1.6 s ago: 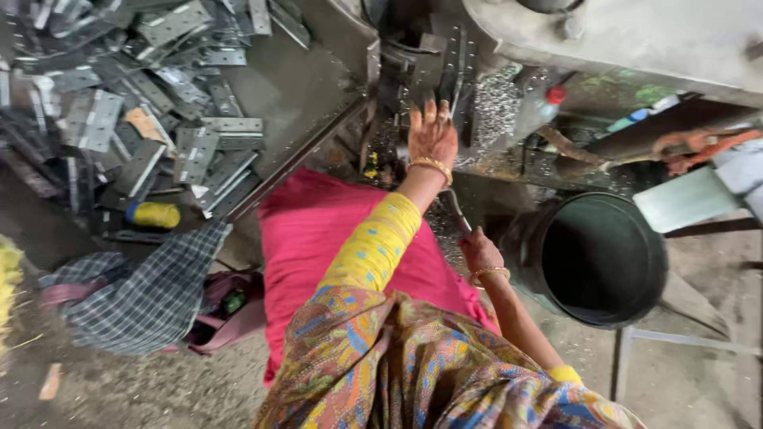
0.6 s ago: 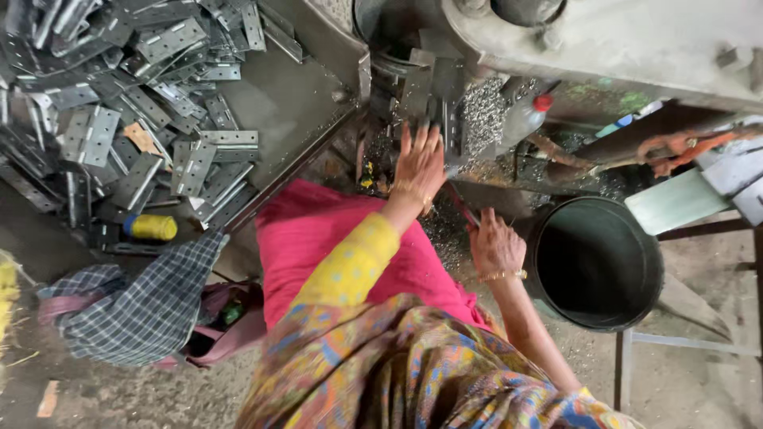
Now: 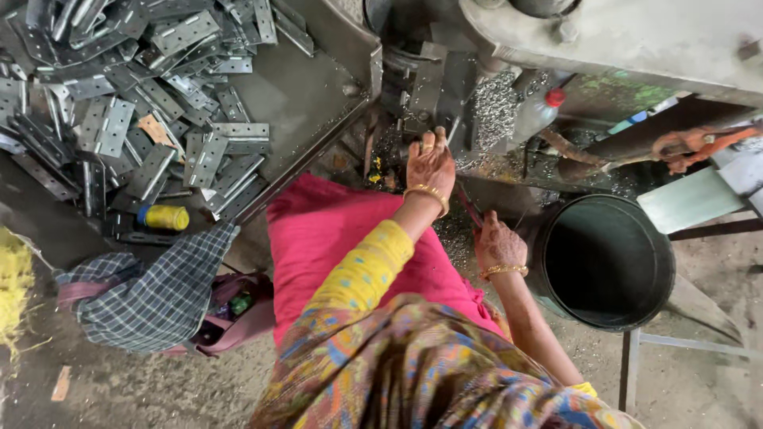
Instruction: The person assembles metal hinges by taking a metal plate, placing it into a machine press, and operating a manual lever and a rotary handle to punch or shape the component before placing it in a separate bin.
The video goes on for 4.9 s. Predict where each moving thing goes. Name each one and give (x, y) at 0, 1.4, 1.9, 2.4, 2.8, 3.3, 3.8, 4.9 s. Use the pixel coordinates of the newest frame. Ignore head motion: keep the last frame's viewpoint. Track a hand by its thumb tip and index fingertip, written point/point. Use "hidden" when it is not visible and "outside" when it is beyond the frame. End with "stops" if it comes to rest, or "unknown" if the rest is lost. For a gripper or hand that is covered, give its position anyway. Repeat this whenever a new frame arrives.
bent metal crank handle: (471, 211) (467, 216) (452, 236) (452, 213) (455, 215) (461, 220) (461, 216) (454, 216)
steel hinge with holes: (447, 129) (453, 99) (440, 95) (454, 78) (454, 78) (454, 78) (454, 78) (452, 65)
steel hinge with holes: (242, 136) (242, 136) (242, 136) (242, 136) (240, 151) (441, 118) (441, 115) (443, 112)
left hand: (449, 156)/(445, 147) (444, 130)/(439, 132) (449, 124)/(444, 114) (255, 140)/(246, 118) (251, 123)/(253, 118) (448, 141)/(441, 127) (446, 142)/(441, 131) (444, 130)/(442, 118)
right hand: (476, 228)/(489, 219) (467, 243)/(483, 239) (453, 251)/(468, 241) (459, 247)/(474, 238) (460, 252)/(474, 247) (465, 240)/(479, 235) (468, 236)/(480, 236) (454, 239)/(468, 237)

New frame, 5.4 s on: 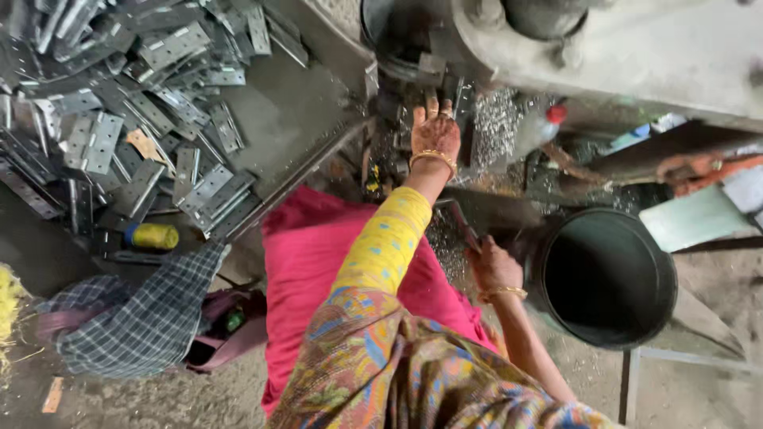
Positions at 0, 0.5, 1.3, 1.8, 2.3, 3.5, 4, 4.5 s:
bent metal crank handle: (463, 223) (461, 212) (467, 211) (464, 212) (456, 216) (464, 213) (471, 210) (497, 179)
steel hinge with holes: (459, 107) (459, 107) (448, 126) (447, 105) (451, 92) (467, 78) stops
steel hinge with holes: (207, 192) (207, 192) (207, 192) (207, 192) (207, 192) (185, 198) (273, 146) (449, 181)
left hand: (449, 129)/(448, 112) (451, 149)/(440, 122) (442, 155)/(438, 148) (447, 138)/(442, 136) (446, 127)/(443, 117) (237, 139)/(245, 134) (288, 151)/(287, 137) (441, 179)/(437, 171)
right hand: (466, 247)/(480, 246) (467, 239)/(486, 227) (475, 235)/(488, 223) (470, 246)/(483, 244) (457, 239)/(473, 237) (465, 249)/(481, 246) (469, 239)/(489, 222) (445, 209)/(444, 186)

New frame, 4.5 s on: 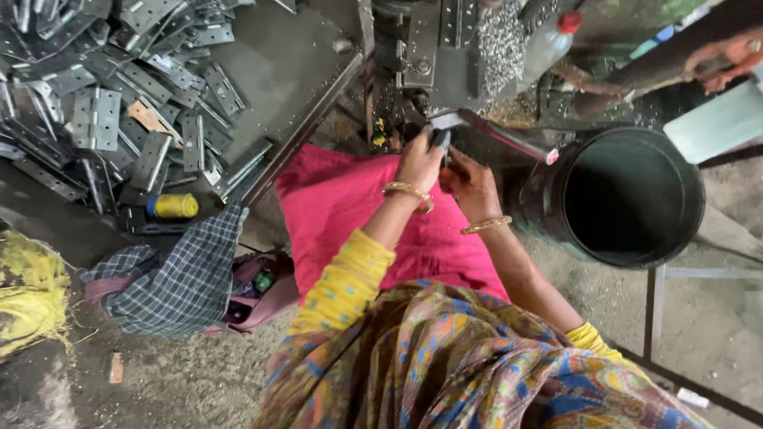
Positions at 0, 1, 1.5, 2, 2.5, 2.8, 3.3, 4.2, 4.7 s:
bent metal crank handle: (501, 135) (475, 149) (469, 184) (471, 181) (471, 175) (471, 182) (473, 172) (469, 178) (469, 183)
steel hinge with holes: (459, 21) (459, 21) (459, 21) (459, 21) (423, 48) (415, 44) hidden hidden hidden
steel hinge with holes: (440, 139) (440, 74) (440, 76) (443, 74) (451, 56) (451, 56) (451, 56) (438, 70) (443, 73)
left hand: (443, 142)/(439, 133) (443, 97)/(437, 86) (448, 103)/(442, 92) (450, 92)/(445, 82) (442, 84)/(440, 59) (443, 90)/(443, 65) (439, 111)/(438, 91) (447, 102)/(442, 100) (445, 99)/(442, 82)
right hand: (449, 172)/(446, 148) (479, 173)/(493, 158) (468, 201)/(483, 195) (474, 206)/(491, 202) (478, 203)/(492, 201) (474, 206)/(490, 204) (477, 197)/(496, 187) (475, 198)/(495, 194) (467, 203)/(484, 202)

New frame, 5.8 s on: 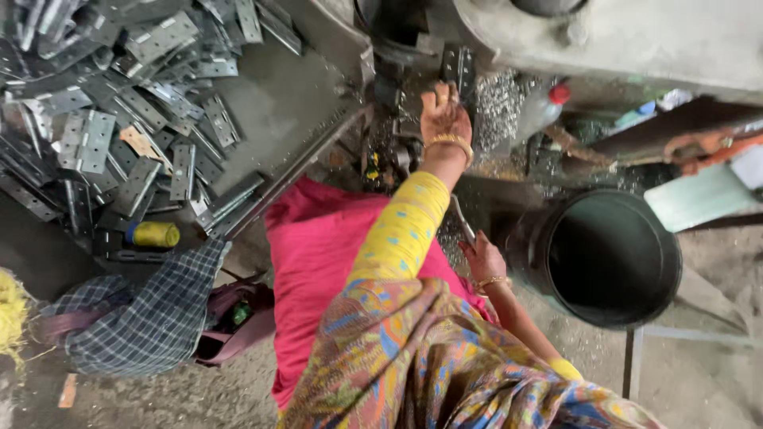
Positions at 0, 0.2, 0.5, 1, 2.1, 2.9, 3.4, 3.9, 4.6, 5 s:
bent metal crank handle: (460, 218) (460, 219) (463, 202) (495, 213) (463, 209) (460, 210) (464, 206) (464, 208) (463, 198) (461, 198)
steel hinge with holes: (458, 74) (457, 70) (457, 70) (457, 70) (457, 70) (457, 70) (462, 51) (425, 68) hidden hidden
steel hinge with holes: (232, 200) (232, 200) (234, 167) (296, 138) (441, 110) (448, 101) (455, 99) (454, 91) (447, 103) (437, 109)
left hand: (452, 111)/(450, 97) (443, 106)/(438, 91) (266, 150)/(271, 146) (311, 149)/(310, 135) (450, 132)/(442, 128) (451, 118)/(447, 112) (449, 110)/(447, 96) (448, 129)/(447, 99) (457, 128)/(455, 122) (450, 121)/(451, 108)
right hand: (462, 237)/(477, 236) (466, 239)/(480, 239) (465, 235)/(481, 233) (429, 199)/(447, 167) (466, 224)/(487, 224) (461, 228)/(477, 228) (464, 230)/(476, 230) (468, 230)/(485, 228) (464, 219)/(480, 215) (463, 218)/(479, 216)

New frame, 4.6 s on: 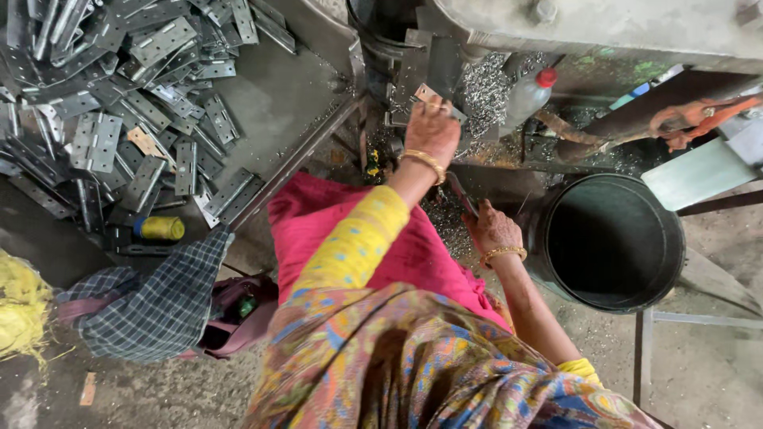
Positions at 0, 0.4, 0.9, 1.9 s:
bent metal crank handle: (463, 197) (460, 197) (455, 179) (457, 191)
steel hinge with holes: (439, 104) (429, 110) (443, 119) (460, 137)
left hand: (450, 127)/(448, 122) (443, 121)/(443, 108) (439, 115)/(446, 107) (426, 86)/(414, 90)
right hand: (464, 217)/(481, 213) (462, 217)/(479, 214) (453, 191)/(471, 175) (461, 216)/(474, 207)

